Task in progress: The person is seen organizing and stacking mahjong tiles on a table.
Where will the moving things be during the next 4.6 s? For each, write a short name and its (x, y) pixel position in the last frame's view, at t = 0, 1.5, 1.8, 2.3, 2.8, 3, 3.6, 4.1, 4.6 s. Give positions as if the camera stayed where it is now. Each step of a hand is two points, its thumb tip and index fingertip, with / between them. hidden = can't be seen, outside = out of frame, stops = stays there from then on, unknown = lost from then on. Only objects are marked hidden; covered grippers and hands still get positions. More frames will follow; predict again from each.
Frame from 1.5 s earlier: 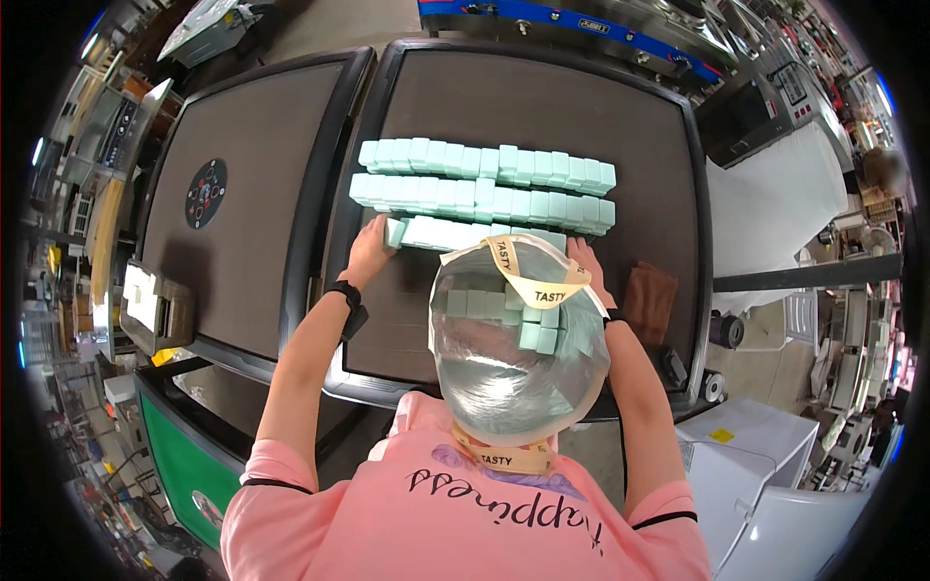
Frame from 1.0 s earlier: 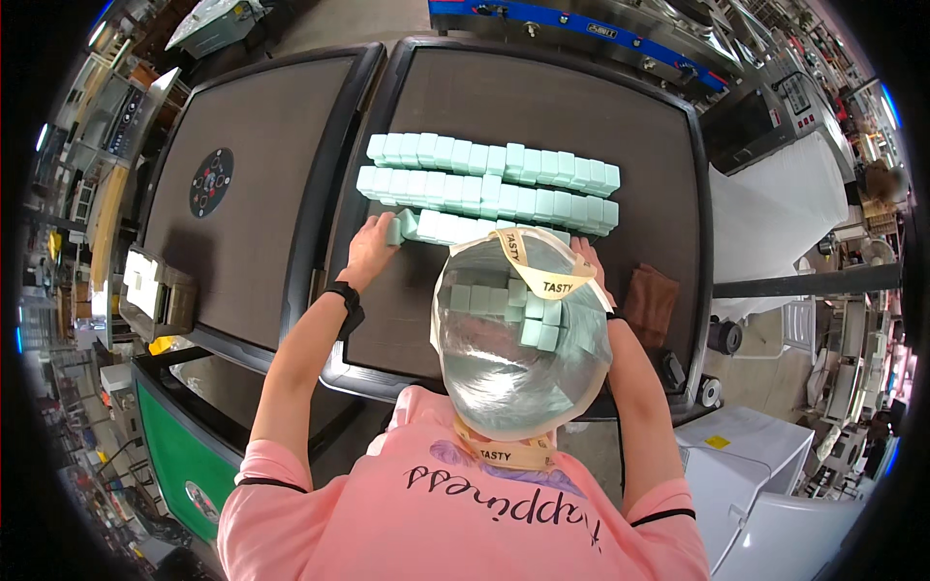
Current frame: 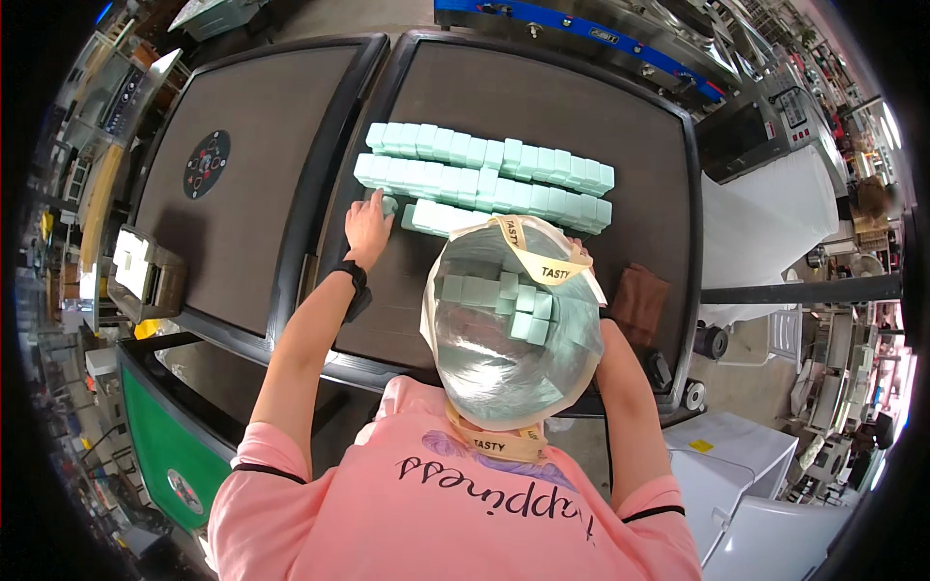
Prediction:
stack of mint green mahjong tiles: (387, 206) (371, 230) (360, 194) hidden hidden hidden (531, 361) hidden hidden
stack of mint green mahjong tiles: hidden (606, 289) (614, 331) (588, 333) (596, 386) (601, 382) (665, 302) hidden hidden
left hand: (392, 215)/(380, 189) (376, 243)/(364, 216) (370, 206)/(355, 169) (462, 359)/(486, 335) (472, 332)/(483, 308) (480, 335)/(494, 297) (493, 344)/(515, 336) (366, 374)/(375, 362) (372, 369)/(381, 359)
right hand: (553, 257)/(562, 247) (592, 297)/(609, 278) (597, 336)/(621, 320) (573, 336)/(597, 323) (582, 386)/(607, 378) (587, 383)/(611, 374) (634, 324)/(666, 288) (465, 333)/(461, 308) (487, 313)/(491, 300)

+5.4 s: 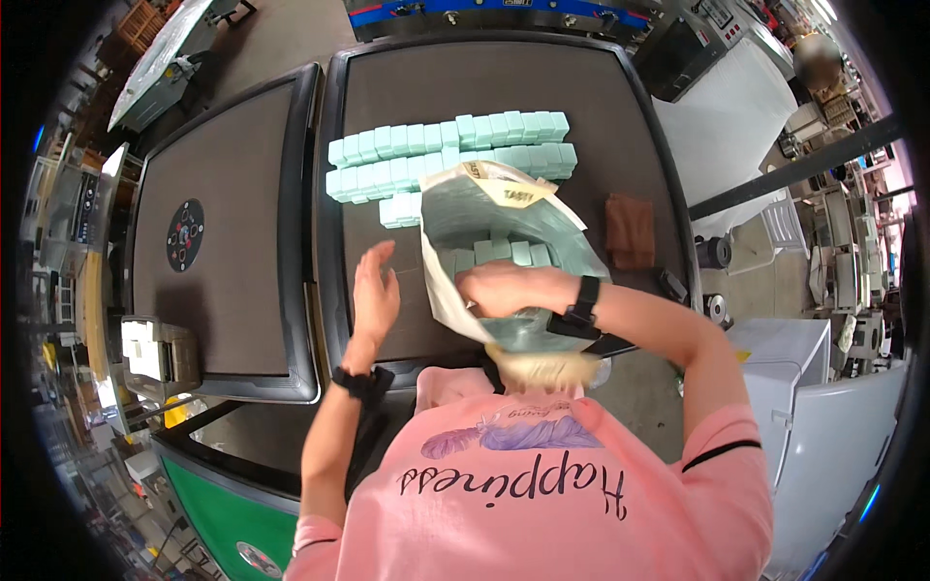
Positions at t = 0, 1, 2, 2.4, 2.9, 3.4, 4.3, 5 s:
stack of mint green mahjong tiles: (389, 212) (394, 216) (322, 222) (504, 247) hidden hidden hidden hidden
stack of mint green mahjong tiles: hidden (514, 204) (589, 177) (622, 177) (663, 304) (658, 287) hidden hidden
left hand: (389, 275)/(390, 247) (384, 232)/(387, 200) (330, 238)/(316, 208) (475, 270)/(499, 220) (439, 312)/(439, 304) (457, 293)/(459, 258) (391, 378)/(398, 368) (397, 241)/(396, 210)
right hand: (468, 303)/(464, 296) (522, 218)/(517, 191) (573, 191)/(592, 163) (599, 187)/(626, 160) (645, 301)/(666, 291) (639, 287)/(662, 271) (460, 310)/(443, 288) (456, 295)/(448, 286)

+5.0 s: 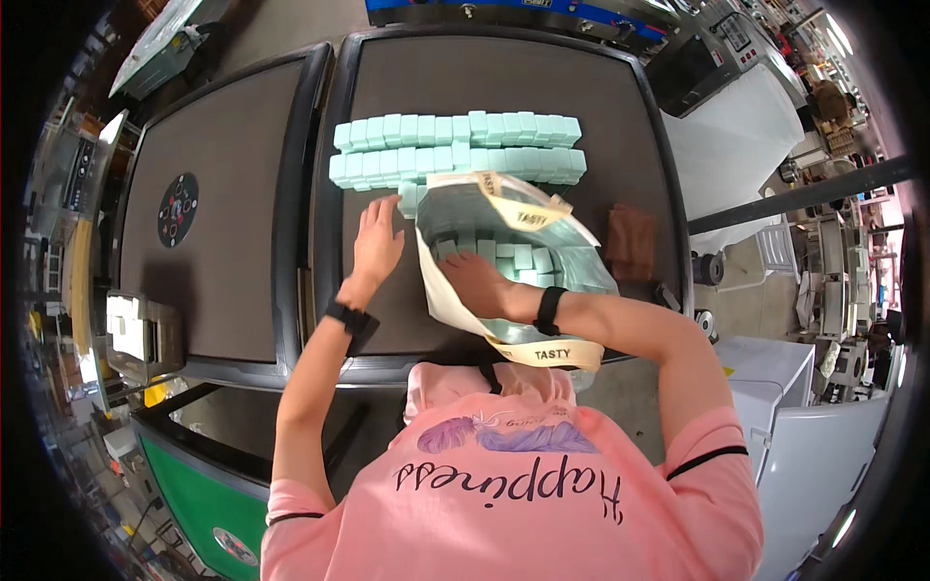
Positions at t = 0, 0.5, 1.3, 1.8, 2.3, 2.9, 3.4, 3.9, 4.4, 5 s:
stack of mint green mahjong tiles: (408, 199) (406, 196) (348, 245) (395, 179) hidden hidden hidden hidden hidden hidden
stack of mint green mahjong tiles: (535, 202) (535, 202) (529, 190) (509, 187) (598, 250) (625, 291) (548, 279) hidden hidden hidden
left hand: (397, 232)/(398, 201) (402, 207)/(401, 189) (354, 261)/(339, 231) (392, 217)/(381, 145) (487, 325)/(512, 316) (519, 306)/(534, 307) (439, 283)/(458, 278) (359, 374)/(364, 362) (382, 348)/(390, 340) (399, 217)/(400, 189)
right hand: (454, 292)/(447, 282) (604, 166)/(606, 163) (530, 205)/(535, 177) (508, 202)/(509, 178) (582, 260)/(603, 236) (612, 298)/(634, 278) (559, 298)/(535, 257) (497, 324)/(475, 328) (509, 326)/(490, 324) (592, 205)/(577, 196)

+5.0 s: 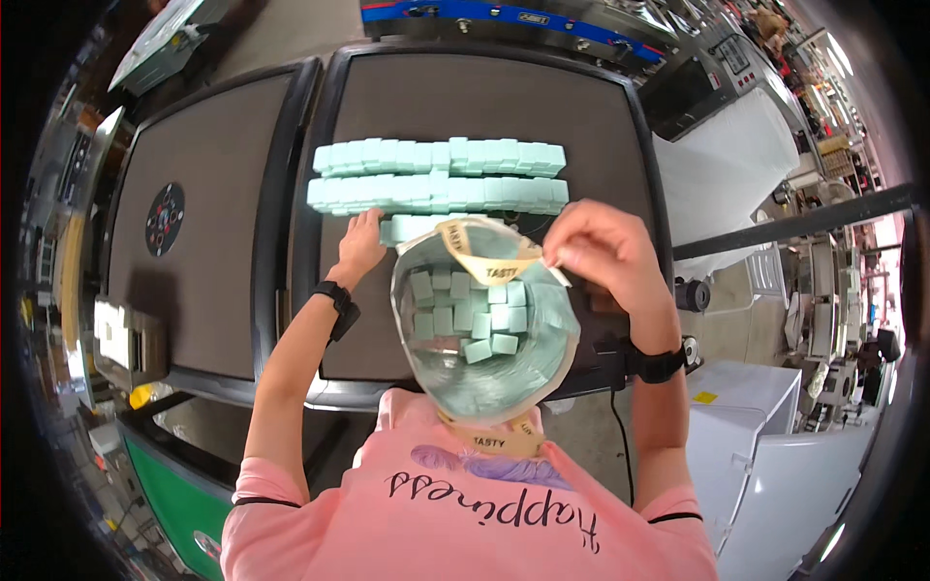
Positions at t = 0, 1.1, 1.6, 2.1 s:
stack of mint green mahjong tiles: (387, 231) (408, 235) (311, 211) hidden
stack of mint green mahjong tiles: hidden (490, 235) (616, 216) (622, 270)
left hand: (378, 243)/(379, 216) (402, 251)/(406, 216) (333, 233)/(318, 189) (420, 366)/(454, 349)
right hand: (557, 259)/(541, 250) (492, 253)/(490, 224) (596, 230)/(616, 200) (588, 271)/(616, 246)

